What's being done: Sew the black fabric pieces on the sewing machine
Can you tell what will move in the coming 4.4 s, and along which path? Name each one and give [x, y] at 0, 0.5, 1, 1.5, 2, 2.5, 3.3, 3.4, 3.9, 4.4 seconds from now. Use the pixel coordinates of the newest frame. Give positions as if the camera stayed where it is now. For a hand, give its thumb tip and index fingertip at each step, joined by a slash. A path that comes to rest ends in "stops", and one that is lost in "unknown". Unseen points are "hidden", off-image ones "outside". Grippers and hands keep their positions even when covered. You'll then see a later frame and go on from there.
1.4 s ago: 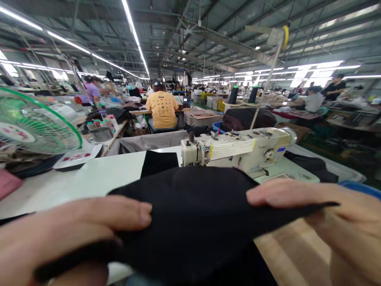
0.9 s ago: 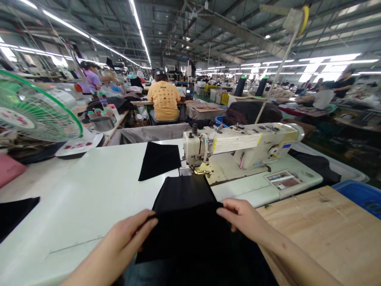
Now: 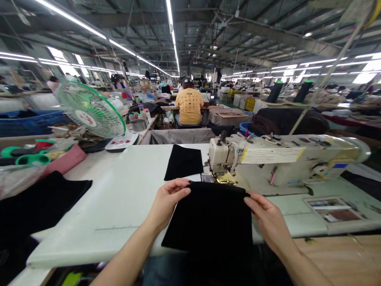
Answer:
black fabric panel: [210, 218] [214, 216] [212, 217] [217, 223] [192, 230] [196, 225] [198, 207] [197, 203] [196, 175] [191, 166]
left hand: [190, 190]/[187, 187] [190, 186]/[186, 185] [191, 186]/[183, 185] [188, 191]/[178, 189] [203, 176]/[204, 177] [211, 180]/[211, 179] [219, 239]/[228, 234] [215, 237]/[227, 231] [215, 196]/[219, 195] [211, 181]/[212, 172]
right hand: [246, 197]/[243, 194] [252, 197]/[251, 197] [252, 194]/[250, 193] [255, 193]/[259, 195] [231, 246]/[228, 252] [235, 241]/[231, 245] [236, 240]/[226, 233] [234, 234]/[225, 229] [223, 195]/[218, 194] [224, 198]/[217, 191]

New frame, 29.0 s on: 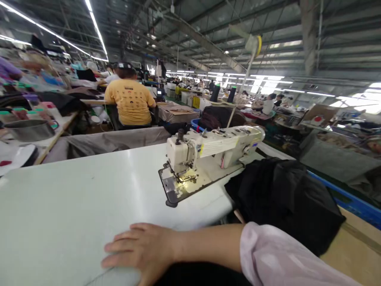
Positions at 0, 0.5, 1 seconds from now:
right hand: outside/[106, 261] [220, 279]/[210, 263] [292, 204]/[290, 209]

